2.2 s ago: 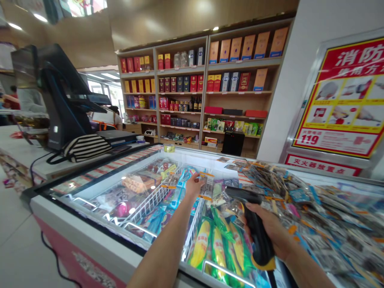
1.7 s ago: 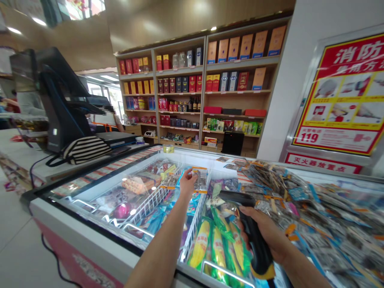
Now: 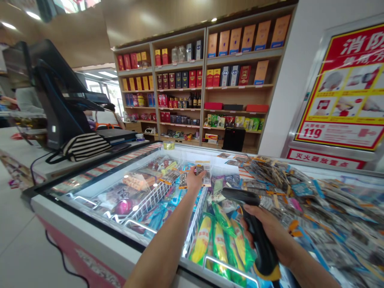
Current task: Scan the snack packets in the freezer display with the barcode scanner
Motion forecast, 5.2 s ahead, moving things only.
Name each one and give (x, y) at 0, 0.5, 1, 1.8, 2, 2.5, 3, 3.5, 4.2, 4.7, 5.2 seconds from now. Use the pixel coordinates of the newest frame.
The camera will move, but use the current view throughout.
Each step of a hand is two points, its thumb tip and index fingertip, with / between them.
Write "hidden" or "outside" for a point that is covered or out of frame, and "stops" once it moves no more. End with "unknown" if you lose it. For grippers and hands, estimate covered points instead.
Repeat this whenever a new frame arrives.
black and yellow barcode scanner: (254, 226) (258, 226) (262, 225) (266, 220) (264, 222) (262, 224) (264, 226) (287, 213) (299, 212) (279, 217) (265, 222)
orange-edged clear snack packet: (203, 174) (202, 173) (203, 171) (212, 179) (208, 173) (206, 171) (195, 173) (185, 175) hidden hidden hidden
blue-edged clear snack packet: hidden hidden hidden hidden hidden hidden hidden hidden (246, 210) (213, 175) (211, 169)
left hand: (205, 172)/(200, 167) (203, 171)/(199, 167) (203, 170)/(202, 166) (215, 188)/(217, 188) (207, 176)/(207, 175) (207, 175)/(206, 173) unknown
right hand: (243, 206)/(243, 220) (246, 206)/(246, 217) (249, 206)/(248, 216) (254, 202)/(255, 214) (252, 204)/(250, 212) (249, 205)/(250, 219) (250, 204)/(249, 214) (274, 194)/(277, 205) (286, 193)/(287, 202) (267, 198)/(267, 208) (253, 202)/(253, 212)

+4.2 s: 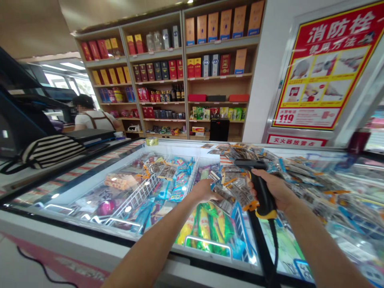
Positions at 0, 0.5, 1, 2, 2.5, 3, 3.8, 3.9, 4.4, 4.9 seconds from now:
black and yellow barcode scanner: (260, 186) (244, 193) (232, 199) (227, 193) (258, 185) (264, 182) (231, 183) (235, 194) (239, 198) (262, 185)
blue-edged clear snack packet: (222, 192) (193, 165) (192, 160) (191, 160) hidden hidden hidden hidden hidden hidden
orange-edged clear snack packet: hidden hidden hidden hidden (234, 195) (240, 194) (189, 167) (186, 166) (186, 165) (168, 163)
left hand: (222, 200)/(218, 187) (189, 168)/(186, 167) (187, 169)/(184, 164) (187, 168)/(184, 163) unknown
right hand: (251, 172)/(252, 179) (235, 179)/(235, 187) (223, 184)/(223, 193) (219, 176)/(217, 185) (248, 170)/(246, 176) (254, 167)/(252, 174) (224, 171)/(224, 177) (225, 177)/(226, 184) (228, 184)/(227, 191) (251, 171)/(252, 179)

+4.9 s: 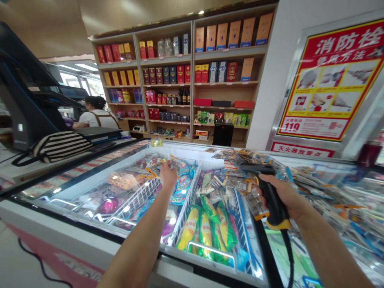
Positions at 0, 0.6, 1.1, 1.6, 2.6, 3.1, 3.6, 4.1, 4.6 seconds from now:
black and yellow barcode scanner: (269, 194) (273, 191) (265, 194) (251, 203) (276, 190) (280, 189) (256, 205) (263, 205) (279, 195)
orange-edged clear snack packet: (173, 165) (173, 175) (173, 175) (173, 175) hidden hidden hidden hidden hidden
orange-edged clear snack packet: hidden (238, 184) (203, 175) (199, 168) (172, 167) hidden hidden hidden hidden
orange-edged clear snack packet: hidden hidden hidden hidden (256, 201) (259, 204) (200, 178) (194, 177) (171, 172)
left hand: (174, 170)/(172, 161) (232, 189)/(236, 182) (212, 187)/(208, 181) (197, 170)/(196, 169) (182, 168)/(182, 162) (251, 198)/(246, 188) (197, 168)/(197, 165) (190, 167)/(191, 164) (185, 161)/(186, 155)
right hand: (258, 178)/(259, 187) (262, 175)/(263, 183) (255, 178)/(256, 187) (239, 186)/(240, 195) (266, 175)/(264, 182) (269, 174)/(269, 182) (243, 191)/(247, 199) (247, 190)/(250, 198) (264, 179)/(268, 192)

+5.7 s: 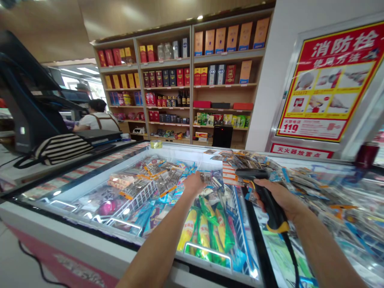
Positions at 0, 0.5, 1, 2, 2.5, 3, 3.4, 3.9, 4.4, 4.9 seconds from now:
black and yellow barcode scanner: (266, 197) (261, 199) (256, 204) (250, 208) (250, 211) (252, 210) (240, 204) (239, 210) stops
blue-edged clear snack packet: (202, 181) (195, 174) (188, 167) stops
right hand: (254, 181)/(255, 190) (249, 185)/(250, 194) (242, 189)/(243, 197) (236, 192)/(239, 201) (236, 194)/(239, 204) (236, 192)/(241, 202) (230, 188)/(231, 198) (228, 191)/(227, 201) (228, 192)/(230, 204) (229, 192)/(230, 203)

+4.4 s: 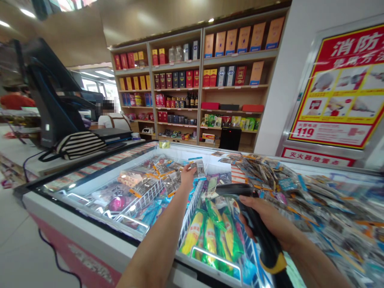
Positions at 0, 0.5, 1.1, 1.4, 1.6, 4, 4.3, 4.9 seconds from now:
black and yellow barcode scanner: (253, 220) (254, 218) (261, 217) (262, 216) (261, 214) (259, 216) (256, 214) (257, 206)
blue-edged clear snack packet: (197, 168) (197, 168) (200, 169) (200, 169) (200, 167) (204, 167) (207, 167) (211, 164)
left hand: (197, 168)/(193, 164) (198, 167)/(194, 164) (202, 178)/(202, 166) (197, 180)/(201, 165) (198, 178)/(201, 163) (200, 176)/(204, 163) (207, 177)/(207, 162) (215, 177)/(211, 158)
right hand: (239, 198)/(242, 210) (241, 197)/(242, 209) (248, 195)/(251, 213) (249, 193)/(251, 209) (249, 192)/(249, 207) (246, 194)/(250, 211) (245, 195)/(247, 213) (248, 188)/(243, 196)

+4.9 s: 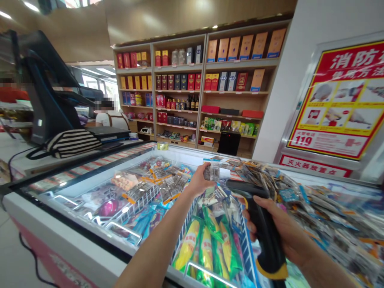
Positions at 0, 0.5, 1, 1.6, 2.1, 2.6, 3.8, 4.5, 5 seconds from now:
black and yellow barcode scanner: (261, 222) (264, 233) (269, 234) (267, 235) (268, 235) (266, 235) (301, 213) (259, 232) (260, 233)
blue-edged clear snack packet: (212, 172) (215, 174) (214, 173) (214, 173) (214, 173) (212, 173) (163, 198) stops
blue-edged clear snack packet: hidden hidden hidden hidden hidden hidden (260, 208) (206, 173) (204, 172)
left hand: (215, 184)/(211, 164) (217, 189)/(214, 164) (215, 188)/(213, 164) (216, 189)/(214, 163) (215, 188)/(213, 163) (214, 187)/(211, 163) (264, 213)/(262, 201) (208, 177)/(200, 178) (202, 176)/(201, 176)
right hand: (251, 200)/(245, 209) (252, 209)/(248, 219) (254, 209)/(251, 220) (252, 212)/(249, 223) (252, 210)/(248, 221) (252, 209)/(250, 219) (291, 193)/(289, 200) (247, 208)/(245, 217) (247, 208)/(247, 226)

